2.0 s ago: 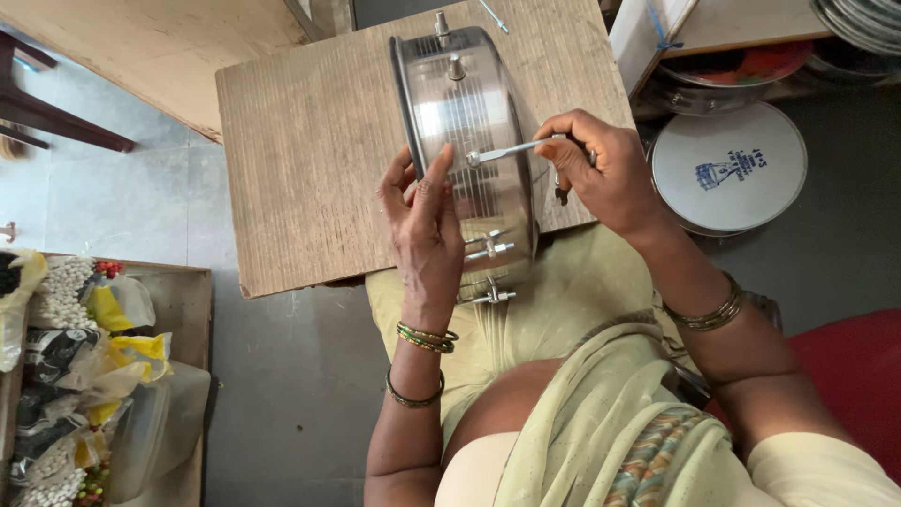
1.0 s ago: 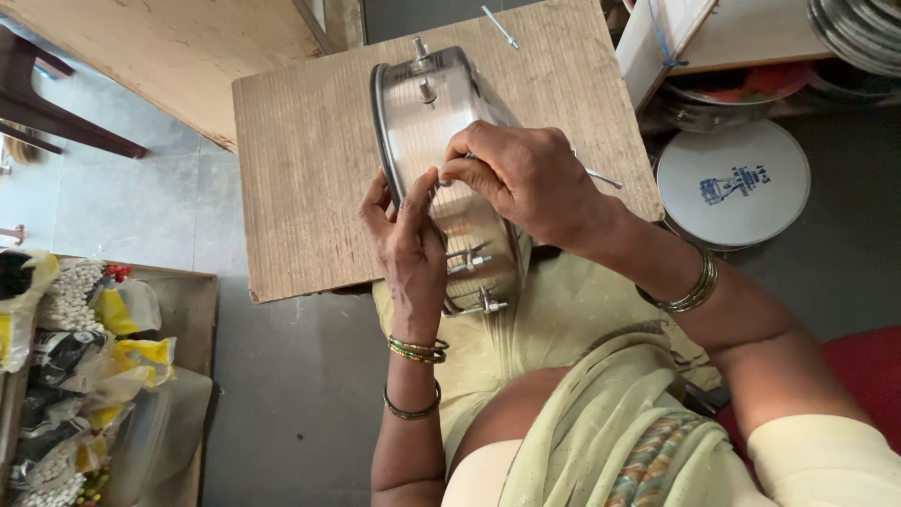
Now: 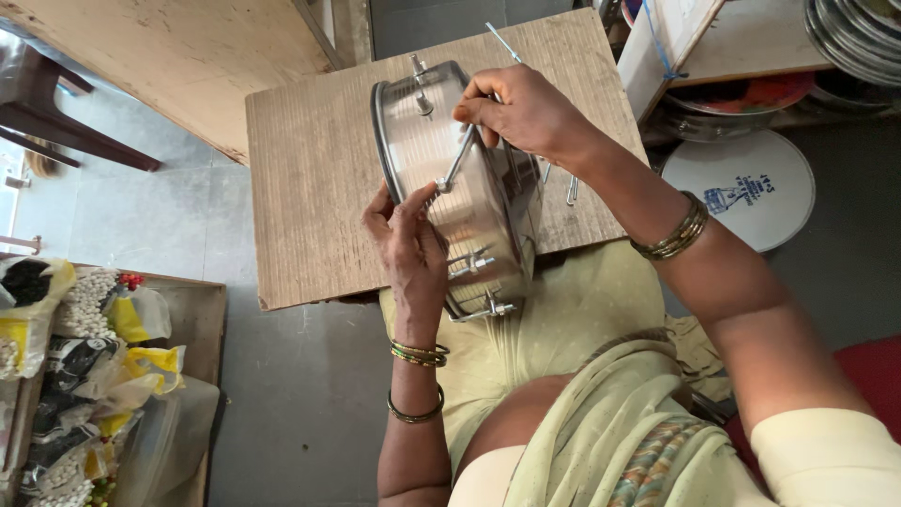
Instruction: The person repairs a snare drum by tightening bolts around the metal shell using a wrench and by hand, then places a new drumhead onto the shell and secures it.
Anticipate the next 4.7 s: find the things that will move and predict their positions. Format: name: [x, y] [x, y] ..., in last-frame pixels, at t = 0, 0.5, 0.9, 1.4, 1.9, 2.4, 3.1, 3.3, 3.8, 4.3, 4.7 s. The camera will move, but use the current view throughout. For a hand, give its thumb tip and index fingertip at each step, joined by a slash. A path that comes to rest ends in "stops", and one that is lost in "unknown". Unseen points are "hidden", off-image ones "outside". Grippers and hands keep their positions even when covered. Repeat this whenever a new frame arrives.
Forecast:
steel drum with printed drumhead: [455, 187] [449, 189] [447, 195] [445, 190] [453, 176] [447, 168] [451, 160] [450, 161] [452, 169] stops
metal tension bolt: [459, 155] [463, 165] [446, 180] [475, 180] [492, 168] [489, 168] [486, 168] [490, 167] [495, 170] [492, 170] [487, 173]
left hand: [416, 220]/[428, 184] [422, 226]/[425, 172] [423, 231]/[429, 177] [417, 224]/[413, 172] [480, 178]/[477, 160] [481, 179]/[477, 162] [481, 174]/[478, 153] [478, 176]/[477, 154] stops
right hand: [457, 108]/[460, 120] [471, 142]/[479, 132] [453, 171]/[451, 143] [500, 181]/[498, 160] [499, 178]/[499, 154] [503, 171]/[502, 158] [504, 171]/[505, 160] [505, 170]/[502, 151] [521, 175]/[519, 163] [514, 173]/[507, 164] [510, 173]/[500, 165]

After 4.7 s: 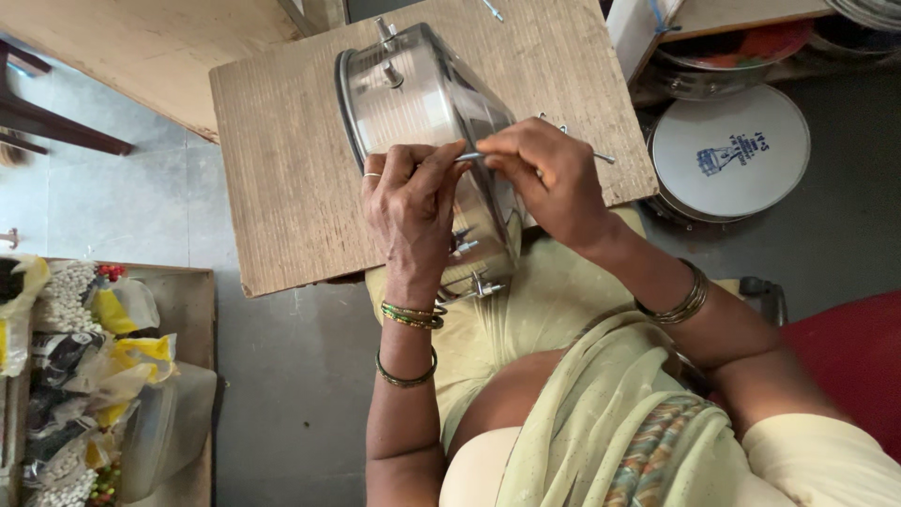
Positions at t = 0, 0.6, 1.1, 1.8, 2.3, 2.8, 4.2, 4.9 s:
steel drum with printed drumhead: [429, 158] [435, 171] [436, 174] [435, 182] [441, 171] [441, 162] [463, 172] [483, 173]
metal tension bolt: [470, 156] [463, 161] [440, 164] [401, 195] [392, 200] hidden [429, 164] [446, 165]
left hand: [464, 164]/[459, 143] [445, 180]/[427, 145] [406, 185]/[411, 157] [398, 198]/[385, 158] [422, 236]/[350, 195] [411, 232]/[362, 195] [425, 224]/[396, 180] [450, 216]/[397, 160]
right hand: [495, 155]/[484, 146] [495, 150]/[486, 147] [460, 159]/[466, 157] [414, 200]/[408, 178] [404, 197]/[400, 183] [402, 197]/[405, 197] [415, 177]/[402, 172] [407, 154]/[403, 143]

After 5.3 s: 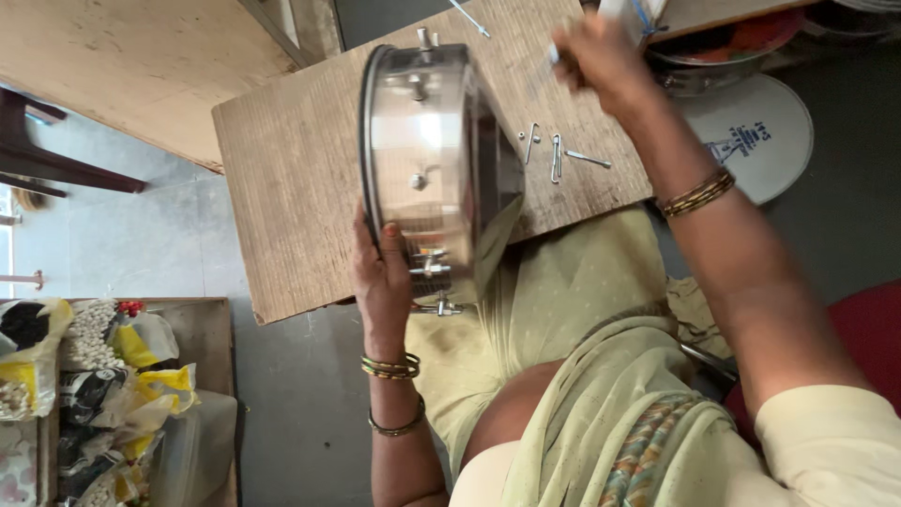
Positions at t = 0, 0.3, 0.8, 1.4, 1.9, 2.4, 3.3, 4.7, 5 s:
steel drum with printed drumhead: [436, 176] [431, 173] [421, 182] [450, 152] [452, 143] [445, 156] [336, 151] [371, 158] [371, 158]
metal tension bolt: [555, 56] [577, 157] hidden hidden hidden hidden [566, 155] stops
left hand: [393, 226]/[365, 192] [381, 221]/[357, 193] [366, 233]/[346, 208] [384, 208]/[357, 174] [395, 195]/[370, 160] [396, 231]/[357, 188] [403, 182]/[389, 140] [480, 264]/[469, 253] [478, 255]/[469, 234]
right hand: [565, 39]/[568, 51] [583, 153]/[580, 145] [527, 160]/[525, 139] [538, 187]/[530, 162] [536, 189]/[529, 156] [537, 207]/[498, 169] [486, 212]/[478, 212] [563, 209]/[553, 224] [568, 211]/[561, 227]

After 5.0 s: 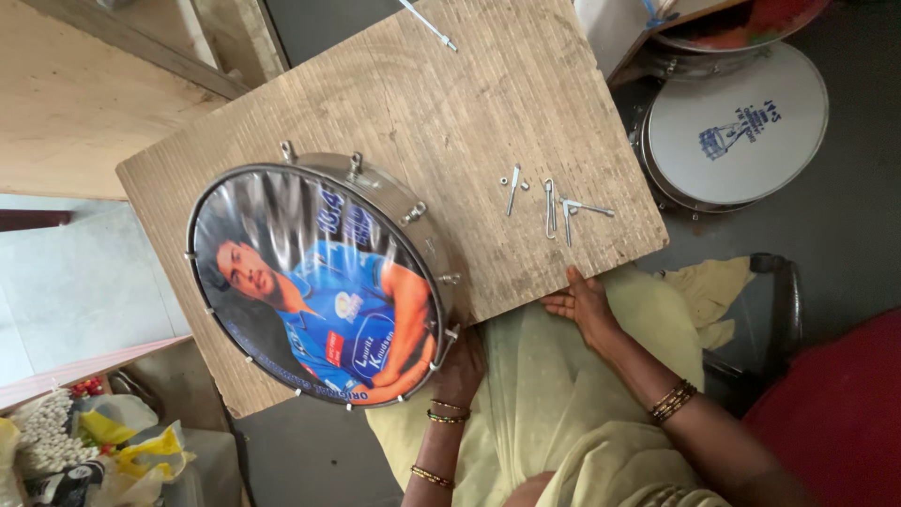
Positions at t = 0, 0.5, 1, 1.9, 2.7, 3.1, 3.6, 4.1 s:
left hand: [474, 337]/[460, 316] [456, 329]/[451, 294] [552, 440]/[534, 421] [539, 428]/[529, 423] [542, 422]/[519, 416] [541, 427]/[515, 421] [465, 402]/[451, 393] [461, 383]/[414, 357]
right hand: [571, 267]/[562, 278] [572, 256]/[557, 265] [558, 407]/[554, 396] [568, 427]/[565, 421] [558, 422]/[557, 413] [547, 411]/[553, 407] [543, 381]/[559, 386] [520, 297]/[524, 291]

